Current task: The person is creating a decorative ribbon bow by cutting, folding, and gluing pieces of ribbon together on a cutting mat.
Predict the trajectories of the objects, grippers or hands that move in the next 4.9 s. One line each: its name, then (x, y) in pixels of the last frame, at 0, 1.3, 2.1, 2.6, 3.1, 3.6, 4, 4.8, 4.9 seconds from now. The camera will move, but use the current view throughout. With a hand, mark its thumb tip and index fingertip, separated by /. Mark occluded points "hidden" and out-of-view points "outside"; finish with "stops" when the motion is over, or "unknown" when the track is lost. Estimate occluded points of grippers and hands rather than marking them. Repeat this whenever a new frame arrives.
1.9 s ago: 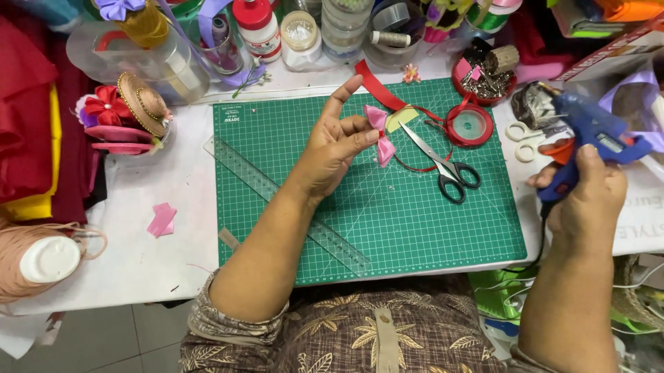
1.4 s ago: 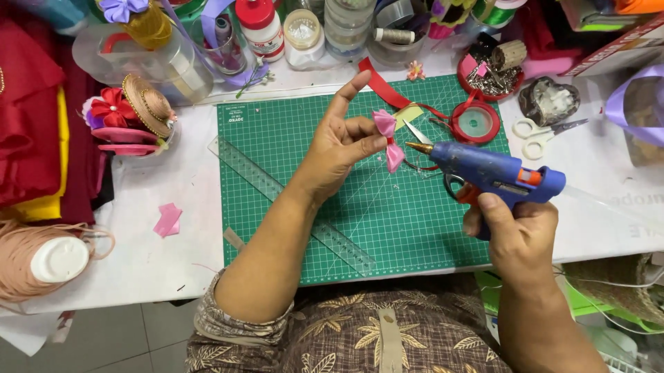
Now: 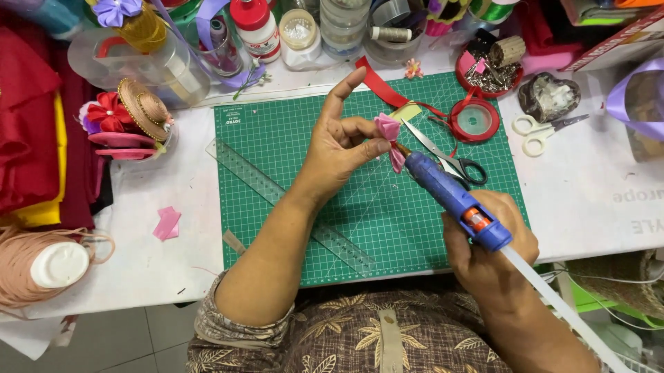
pink ribbon bow: (392, 143) (392, 143) (395, 144) (387, 135) (363, 116) (357, 112) (356, 110) (371, 124) (372, 125)
blue hot glue gun: (452, 197) (453, 199) (464, 194) (494, 154) (486, 147) (613, 122) (598, 109) (594, 121) (594, 121)
left hand: (390, 145)/(362, 72) (392, 146)/(363, 72) (391, 146)/(364, 72) (384, 135)/(347, 67) (361, 116)/(318, 65) (354, 112)/(310, 66) (353, 112)/(309, 67) (371, 123)/(325, 66) (373, 123)/(327, 66)
right hand: (453, 209)/(466, 202) (456, 208)/(468, 207) (461, 209)/(474, 202) (496, 172)/(466, 174) (476, 208)/(463, 192) (575, 164)/(577, 163) (581, 137)/(585, 139) (378, 124)/(377, 122) (378, 124)/(377, 124)

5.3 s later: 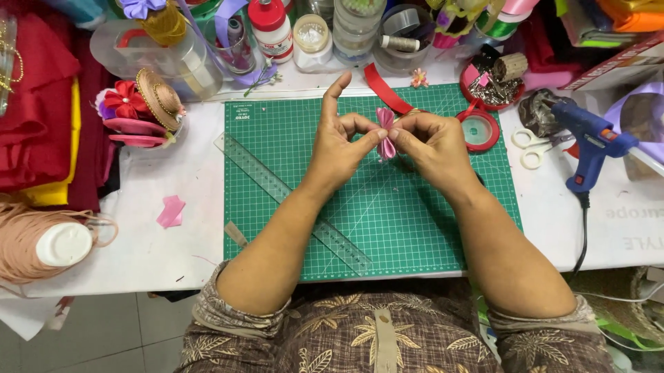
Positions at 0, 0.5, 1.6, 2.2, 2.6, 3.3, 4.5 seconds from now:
pink ribbon bow: (386, 133) (381, 134) (380, 137) (377, 126) (377, 128) (367, 145) (369, 146)
jar with green lid: (359, 6) (359, 6) (359, 6) (359, 6) (359, 6) (359, 6) (310, 109)
clear round container with label: (356, 27) (356, 27) (356, 27) (356, 27) (356, 27) (356, 27) (357, 3)
left hand: (386, 136)/(345, 74) (382, 134)/(347, 84) (384, 143)/(358, 99) (376, 132)/(348, 89) (374, 133)/(349, 88) (376, 58)/(321, 4) (324, 132)/(289, 74)
right hand: (387, 131)/(387, 131) (396, 133)/(386, 127) (386, 141)/(387, 136) (388, 137)/(398, 103) (391, 127)/(394, 116) (381, 137)/(387, 130) (366, 42)/outside

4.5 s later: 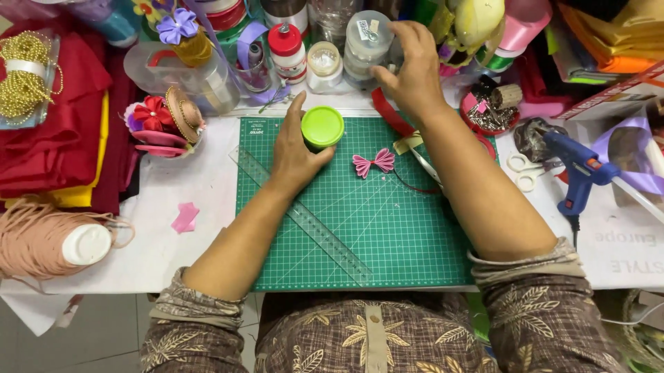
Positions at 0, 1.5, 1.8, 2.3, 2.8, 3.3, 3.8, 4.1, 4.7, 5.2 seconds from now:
pink ribbon bow: (373, 163) (373, 163) (373, 163) (373, 163) (373, 163) (376, 165) (388, 132) (388, 130) (401, 137) (404, 139)
clear round container with label: (368, 36) (373, 110) stops
silver chain bundle: hidden (366, 48) (366, 48) (369, 40) (379, 20) (475, 137) (420, 157) (402, 162) (400, 162) (401, 169)
left hand: (332, 148)/(304, 95) (328, 59)/(334, 58) (348, 18)/(343, 28) (372, 35)/outside (360, 41)/(360, 33) (376, 146)/(375, 142) (388, 139)/(391, 134) (387, 135)/(387, 122) (398, 149)/(392, 132) (397, 150)/(396, 140)
right hand: (374, 69)/(389, 25) (371, 136)/(376, 98) (394, 61)/(393, 50) outside outside (492, 11)/(480, 54) (427, 118)/(426, 112) (402, 144)/(402, 135) (401, 145)/(420, 121) (400, 145)/(419, 128)

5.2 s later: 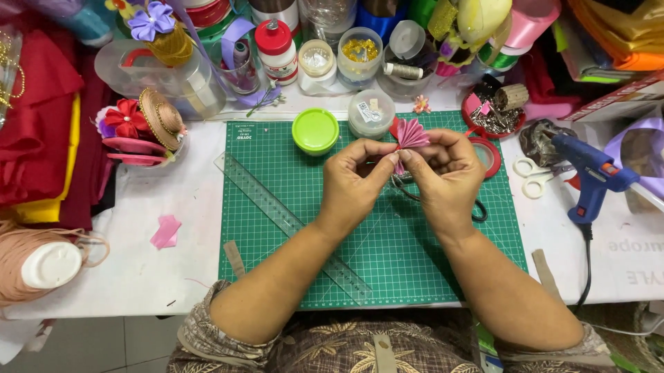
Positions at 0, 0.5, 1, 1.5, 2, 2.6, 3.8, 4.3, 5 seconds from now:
pink ribbon bow: (406, 145) (388, 136) (399, 142) (395, 143) (391, 146) (396, 151) stops
left hand: (398, 157)/(397, 146) (385, 147)/(376, 136) (398, 154)/(390, 142) (386, 143)/(387, 139) (383, 144)/(384, 144) (387, 148)/(387, 148) (388, 148)/(386, 148) (385, 145)/(389, 147) (392, 153)/(393, 153)
right hand: (401, 151)/(422, 132) (399, 150)/(406, 138) (398, 146)/(399, 145) (391, 153)/(388, 152) (391, 154)/(387, 155) (392, 156)/(397, 154) (387, 157)/(395, 155) (389, 154)/(395, 153) (393, 158)/(398, 155)

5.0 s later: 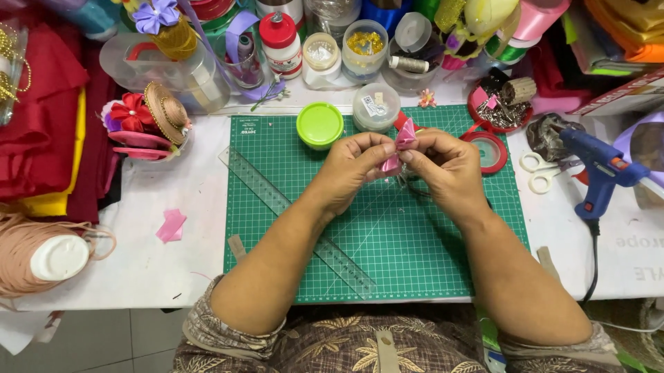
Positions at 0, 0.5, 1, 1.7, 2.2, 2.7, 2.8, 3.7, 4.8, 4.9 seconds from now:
pink ribbon bow: (399, 147) (401, 145) (402, 143) (402, 142) (401, 142) (401, 142) (401, 142) (396, 155) (398, 165) (399, 163)
silver chain bundle: (406, 177) (410, 175) (411, 175) (407, 172) (408, 173) (408, 173) (408, 173) (415, 182) (417, 189) (417, 189)
left hand: (396, 146)/(398, 147) (396, 146)/(397, 145) (400, 147)/(398, 140) (402, 156)/(400, 142) (401, 153)/(398, 140) (401, 151)/(399, 140) (399, 149)/(398, 141) (396, 158)/(402, 158) (402, 168)/(409, 162) (403, 166)/(411, 161)
right hand: (398, 151)/(403, 149) (403, 148)/(406, 149) (407, 144)/(410, 144) (404, 144)/(407, 149) (404, 144)/(407, 148) (402, 147)/(405, 149) (400, 147)/(405, 151) (404, 163)/(406, 156) (401, 174)/(409, 168) (403, 172)/(409, 167)

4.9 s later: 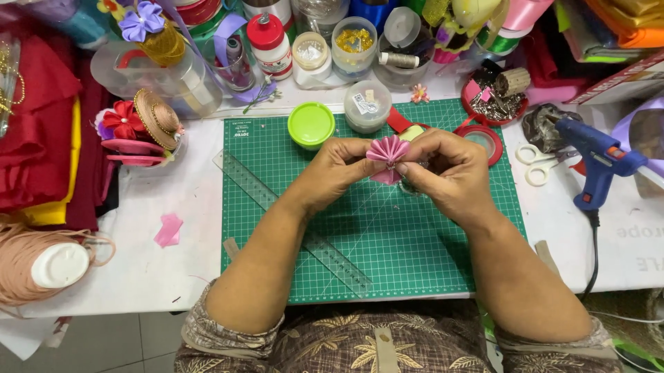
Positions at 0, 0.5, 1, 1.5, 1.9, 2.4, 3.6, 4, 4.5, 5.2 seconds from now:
pink ribbon bow: (388, 160) (389, 153) (390, 145) (389, 146) (389, 143) (387, 141) (388, 140) (389, 140) (389, 141) (391, 147)
left hand: (392, 163)/(400, 158) (394, 158)/(395, 152) (397, 163)/(396, 146) (400, 162)/(395, 144) (394, 157)/(393, 140) (393, 153)/(391, 138) (392, 151)/(391, 140) (393, 153)/(392, 141) (393, 156)/(394, 143) (394, 159)/(398, 151)
right hand: (393, 169)/(399, 163) (394, 165)/(402, 159) (398, 151)/(402, 148) (398, 152)/(399, 150) (396, 151)/(397, 149) (399, 147)/(394, 147) (395, 146)/(392, 146) (394, 148)/(394, 147) (393, 149)/(396, 149) (392, 154)/(400, 147)

